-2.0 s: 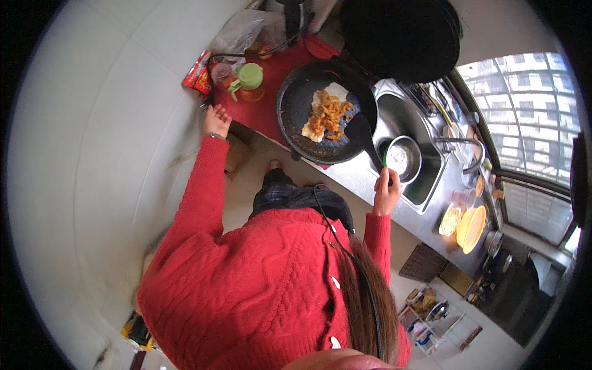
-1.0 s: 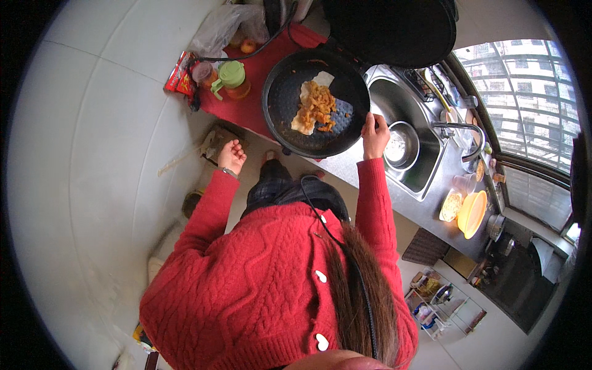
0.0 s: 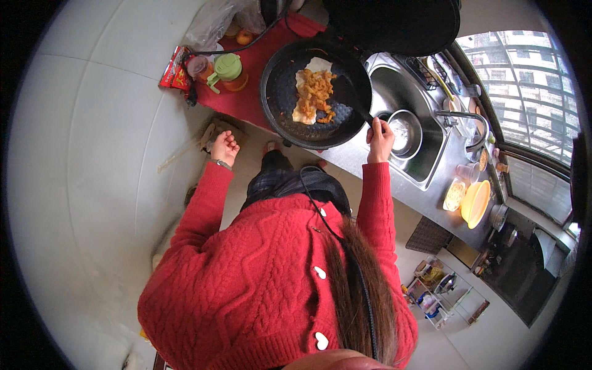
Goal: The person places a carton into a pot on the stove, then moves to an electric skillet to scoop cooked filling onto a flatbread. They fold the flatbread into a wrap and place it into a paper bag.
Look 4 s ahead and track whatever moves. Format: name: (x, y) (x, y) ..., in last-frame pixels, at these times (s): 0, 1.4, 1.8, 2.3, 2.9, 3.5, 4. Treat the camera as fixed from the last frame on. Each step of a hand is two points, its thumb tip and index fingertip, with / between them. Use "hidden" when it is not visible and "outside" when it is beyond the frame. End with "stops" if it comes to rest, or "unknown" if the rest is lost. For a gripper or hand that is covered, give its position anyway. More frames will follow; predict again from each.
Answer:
black spatula: (357, 105) (363, 100) (362, 95) (363, 105) (346, 117) (343, 114) (349, 139)
right hand: (377, 117)/(371, 123) (373, 109)/(367, 114) (368, 106)/(364, 109) (380, 119)/(378, 121) (366, 134)/(361, 137) (363, 129)/(360, 132) (369, 149)/(364, 156)

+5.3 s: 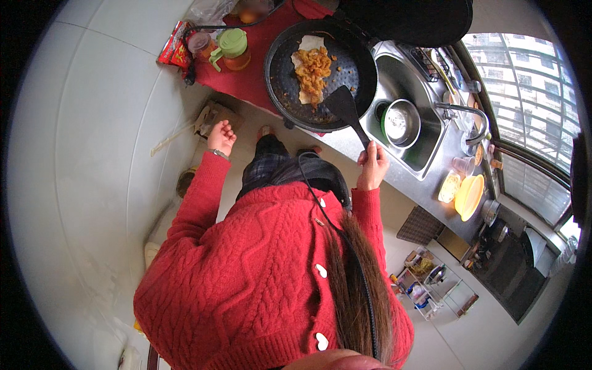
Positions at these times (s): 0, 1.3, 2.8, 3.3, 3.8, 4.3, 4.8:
black spatula: (352, 119) (339, 121) (331, 122) (325, 123) (332, 118) (336, 126) (350, 123)
left hand: (222, 121)/(225, 122) (219, 125)/(222, 126) (216, 125)/(219, 126) (218, 122)/(222, 124) (215, 126)/(218, 127) (215, 125)/(218, 126) (211, 129)/(214, 131)
right hand: (373, 142)/(365, 147) (368, 134)/(362, 142) (360, 130)/(355, 137) (355, 132)/(349, 139) (364, 129)/(358, 135) (369, 136)/(365, 143) (383, 123)/(380, 131)

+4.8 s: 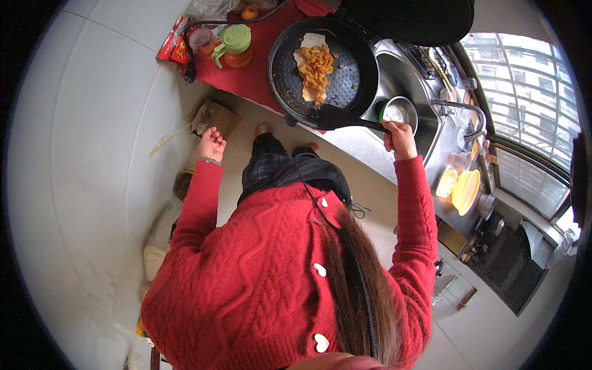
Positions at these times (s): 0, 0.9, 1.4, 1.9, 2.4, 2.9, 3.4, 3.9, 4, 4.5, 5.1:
black spatula: (352, 120) (349, 119) (359, 113) (365, 75) (364, 57) (353, 54) (366, 58) (368, 91) (373, 90) (356, 93) (346, 102)
right hand: (385, 120)/(382, 128) (380, 123)/(377, 134) (387, 121)/(382, 129) (382, 81)/(377, 86) (377, 64)/(377, 65) (364, 65)/(365, 65) (381, 70)/(381, 71) (388, 99)/(386, 104) (392, 99)/(388, 103) (375, 105)/(369, 110) (364, 118)/(356, 121)

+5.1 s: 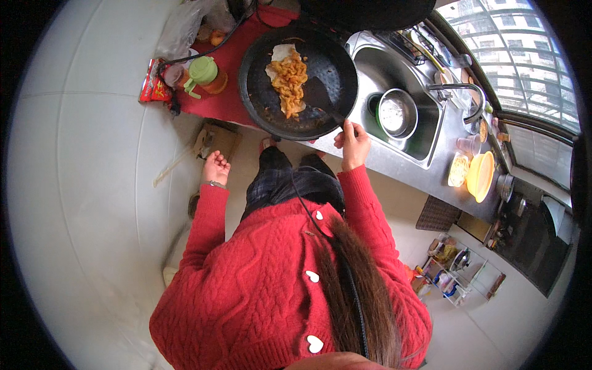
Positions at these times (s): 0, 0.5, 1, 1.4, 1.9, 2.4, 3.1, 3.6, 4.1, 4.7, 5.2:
black spatula: (327, 107) (322, 106) (329, 105) (324, 100) (342, 105) (330, 102) (327, 103) (345, 114) (335, 101) (371, 119) (441, 197)
left hand: (214, 152)/(217, 153) (214, 153)/(217, 154) (212, 154)/(215, 155) (212, 152)/(216, 152) (211, 152)/(214, 153) (210, 154)/(212, 154) (210, 153)/(213, 154) (212, 150)/(214, 151) (211, 152)/(212, 154) (222, 152)/(226, 155) (413, 167)/(413, 163)
right hand: (348, 121)/(341, 124) (337, 125)/(338, 124) (349, 121)/(346, 123) (347, 116)/(343, 118) (361, 122)/(356, 123) (354, 119)/(345, 123) (350, 119)/(346, 120) (369, 120)/(366, 129) (359, 118)/(354, 121) (390, 148)/(384, 151) (434, 218)/(432, 213)

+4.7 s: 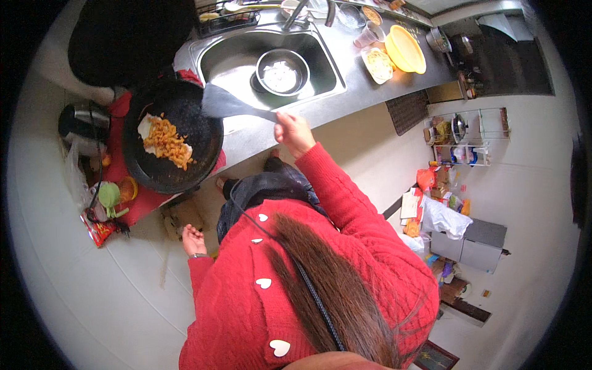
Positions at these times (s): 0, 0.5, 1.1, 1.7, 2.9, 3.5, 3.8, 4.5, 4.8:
black spatula: (242, 108) (378, 101) (399, 117) (400, 100) (332, 63) (237, 96) (201, 141) (205, 98) (201, 97)
round flatbread: (378, 64) (378, 64) (373, 68) (374, 68) (333, 99) (259, 141) (227, 182) (181, 220) (175, 225)
left hand: (184, 227)/(188, 226) (316, 107)/(314, 103) (374, 85)/(373, 77) (365, 59)/(363, 60) (339, 116)/(348, 109) (218, 170)/(233, 138) (205, 209)/(204, 181) (173, 250)/(169, 229) (169, 253)/(163, 233)
right hand: (279, 114)/(277, 120) (389, 123)/(382, 121) (407, 134)/(404, 137) (409, 118)/(405, 117) (354, 81)/(340, 81) (279, 104)/(268, 110) (235, 121)/(228, 127) (221, 78)/(227, 82) (215, 76)/(222, 79)

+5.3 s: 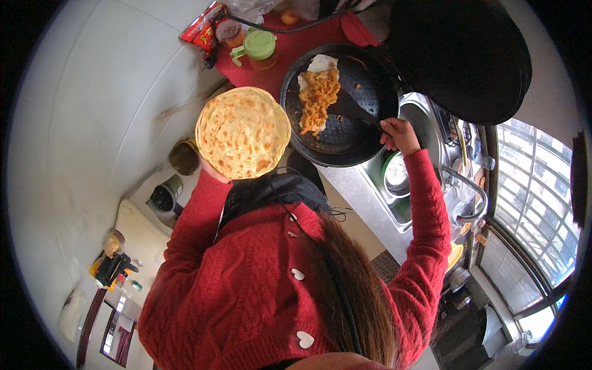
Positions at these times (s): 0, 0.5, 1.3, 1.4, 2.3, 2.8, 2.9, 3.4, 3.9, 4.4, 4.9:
black spatula: (358, 112) (344, 112) (352, 111) (355, 113) (366, 125) (382, 135) (383, 135) (370, 138) (377, 156) (413, 111) (387, 115)
round flatbread: (242, 133) (242, 133) (241, 126) (241, 125) (245, 109) (349, 122) (350, 124) (345, 112) (338, 110) (342, 113) (343, 116)
fried egg topped with meat strips: (318, 93) (312, 93) (323, 90) (326, 91) (340, 104) (365, 110) (366, 111) (356, 100) (340, 97) (342, 103) (349, 108)
left hand: (202, 132)/(222, 116) (202, 137)/(221, 119) (203, 129)/(222, 112) (202, 128)/(221, 111) (203, 106)/(232, 87) (317, 89)/(349, 87) (317, 89)/(348, 90) (308, 82)/(339, 77) (303, 84)/(329, 77) (305, 83)/(334, 77) (310, 86)/(339, 83)
right hand: (382, 122)/(381, 130) (362, 119)/(359, 125) (368, 118)/(362, 120) (371, 120)/(364, 121) (393, 146)/(382, 144) (407, 156)/(396, 154) (408, 157)/(397, 155) (399, 155)/(390, 156) (411, 180)/(402, 183) (448, 170)/(450, 156) (416, 163)/(418, 149)

